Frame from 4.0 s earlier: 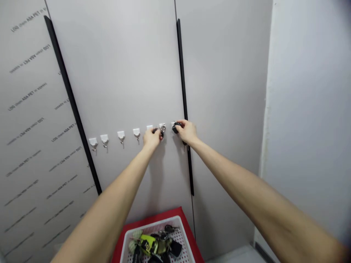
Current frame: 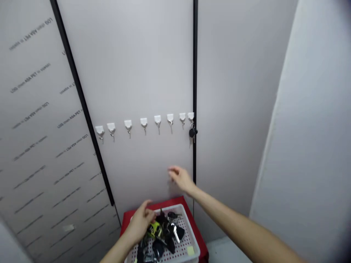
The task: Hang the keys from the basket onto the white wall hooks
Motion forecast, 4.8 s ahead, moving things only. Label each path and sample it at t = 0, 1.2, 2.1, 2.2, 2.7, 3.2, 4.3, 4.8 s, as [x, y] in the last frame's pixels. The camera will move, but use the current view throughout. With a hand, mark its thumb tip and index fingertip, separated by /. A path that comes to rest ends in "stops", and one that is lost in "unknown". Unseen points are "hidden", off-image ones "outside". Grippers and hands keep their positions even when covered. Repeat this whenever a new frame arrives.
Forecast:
left hand: [155, 212]/[154, 204] [152, 235]/[152, 233] [153, 214]/[156, 227] [144, 199]/[148, 218] [137, 182]/[142, 202] [136, 186]/[142, 195] [122, 176]/[126, 193] [125, 166]/[129, 188]
right hand: [171, 171]/[168, 170] [167, 213]/[166, 216] [169, 197]/[169, 219] [167, 186]/[168, 209] [155, 179]/[155, 201] [154, 177]/[153, 197] [147, 170]/[145, 193] [147, 159]/[148, 182]

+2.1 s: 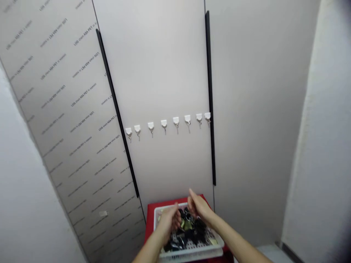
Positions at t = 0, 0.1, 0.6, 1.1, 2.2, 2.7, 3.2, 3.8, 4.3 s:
black strap keychain with yellow tag and shuttlecock charm: [174, 220] [174, 220] [174, 220] [174, 220] [174, 220] [174, 220] [171, 217] [175, 223] [175, 212]
left hand: [178, 202]/[181, 214] [170, 187]/[174, 203] [163, 173]/[168, 190] [161, 178]/[167, 185] [150, 168]/[155, 182] [153, 158]/[158, 176] [169, 216]/[164, 217] [165, 225]/[165, 215] [171, 203]/[173, 199]
right hand: [192, 188]/[193, 207] [190, 178]/[191, 198] [177, 172]/[179, 190] [176, 171]/[177, 188] [171, 164]/[171, 182] [171, 154]/[174, 172] [169, 216]/[174, 220] [177, 213]/[175, 212] [171, 195]/[168, 194]

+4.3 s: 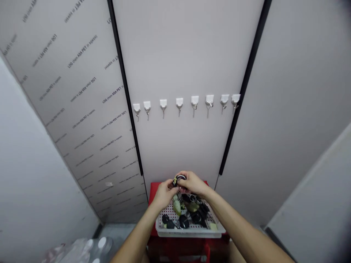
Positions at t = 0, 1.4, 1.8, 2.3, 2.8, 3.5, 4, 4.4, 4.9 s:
black strap keychain with yellow tag and shuttlecock charm: [178, 194] [144, 155] [142, 154] [141, 151] stops
metal keys with oval brass fob: [192, 207] [192, 207] [192, 207] [192, 207] [189, 206] [181, 204] [180, 207] [178, 207] [175, 207]
left hand: [179, 189]/[180, 185] [143, 132]/[143, 134] [141, 132]/[141, 134] [160, 178]/[162, 171] [181, 209]/[181, 202] [171, 211]/[179, 207] [172, 210]/[177, 211] [170, 224]/[170, 220] [173, 180]/[174, 180]
right hand: [179, 182]/[176, 180] [133, 118]/[140, 112] [133, 119]/[137, 120] [176, 188]/[174, 187] [194, 208]/[193, 204] [186, 214]/[185, 215] [187, 219]/[181, 209] [181, 210]/[177, 204] [176, 184]/[172, 182]

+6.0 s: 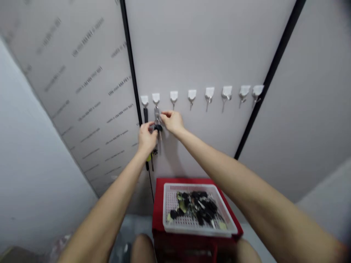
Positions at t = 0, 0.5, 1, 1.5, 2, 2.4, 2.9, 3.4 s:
metal keys with oval brass fob: [183, 206] [182, 206] [182, 205] [182, 201] [184, 185] [180, 181] [176, 173] [174, 157]
left hand: [155, 132]/[154, 123] [187, 206]/[186, 196] [177, 202]/[182, 200] [181, 205]/[183, 196] [185, 183]/[181, 175] [182, 176]/[179, 166] [173, 163]/[170, 154] [162, 152]/[160, 147]
right hand: [161, 115]/[160, 115] [195, 200]/[192, 196] [204, 205]/[203, 206] [192, 204]/[188, 201] [185, 193]/[182, 193] [183, 191]/[183, 191] [178, 173]/[182, 176] [182, 149]/[183, 154]

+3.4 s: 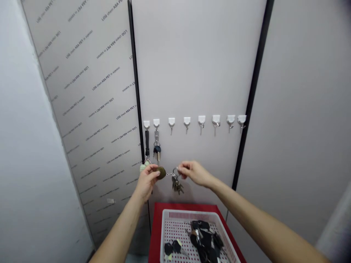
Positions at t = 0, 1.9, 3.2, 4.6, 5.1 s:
metal keys with oval brass fob: [171, 178] hidden [173, 144] stops
small bunch of black-headed keys: hidden [200, 230] [185, 208] [188, 137] [188, 137]
car key fob with leather strap: hidden hidden hidden [198, 246] [198, 239]
left hand: [161, 173]/[159, 168] [210, 239]/[208, 232] [193, 214]/[191, 206] [190, 222]/[194, 213] [188, 239]/[196, 234]
right hand: [178, 170]/[180, 175] [209, 241]/[204, 231] [191, 206]/[188, 211] [204, 212]/[199, 210] [199, 234]/[196, 231]

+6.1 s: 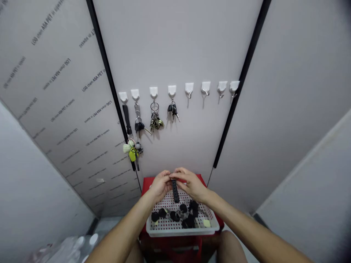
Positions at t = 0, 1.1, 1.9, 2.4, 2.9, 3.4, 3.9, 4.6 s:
car key fob with leather strap: [174, 187] [192, 124] [190, 119] stops
black-headed keys on linked rings: hidden hidden [187, 206] [181, 186] [193, 162] [206, 100] [204, 109] [204, 109]
bunch of round black-headed keys: hidden hidden hidden [196, 205] [196, 205] [196, 205] [196, 205] [194, 196]
left hand: [174, 178]/[170, 176] [193, 133]/[191, 122] [178, 207]/[184, 204] [179, 188]/[186, 179] [190, 153]/[193, 145] [212, 120]/[221, 104] [195, 160]/[200, 151] [192, 205]/[190, 192]
right hand: [178, 184]/[168, 179] [189, 107]/[190, 116] [197, 210]/[193, 203] [182, 190]/[179, 188] [196, 152]/[195, 157] [214, 88]/[212, 93] [211, 125]/[209, 119] [195, 189]/[191, 191]

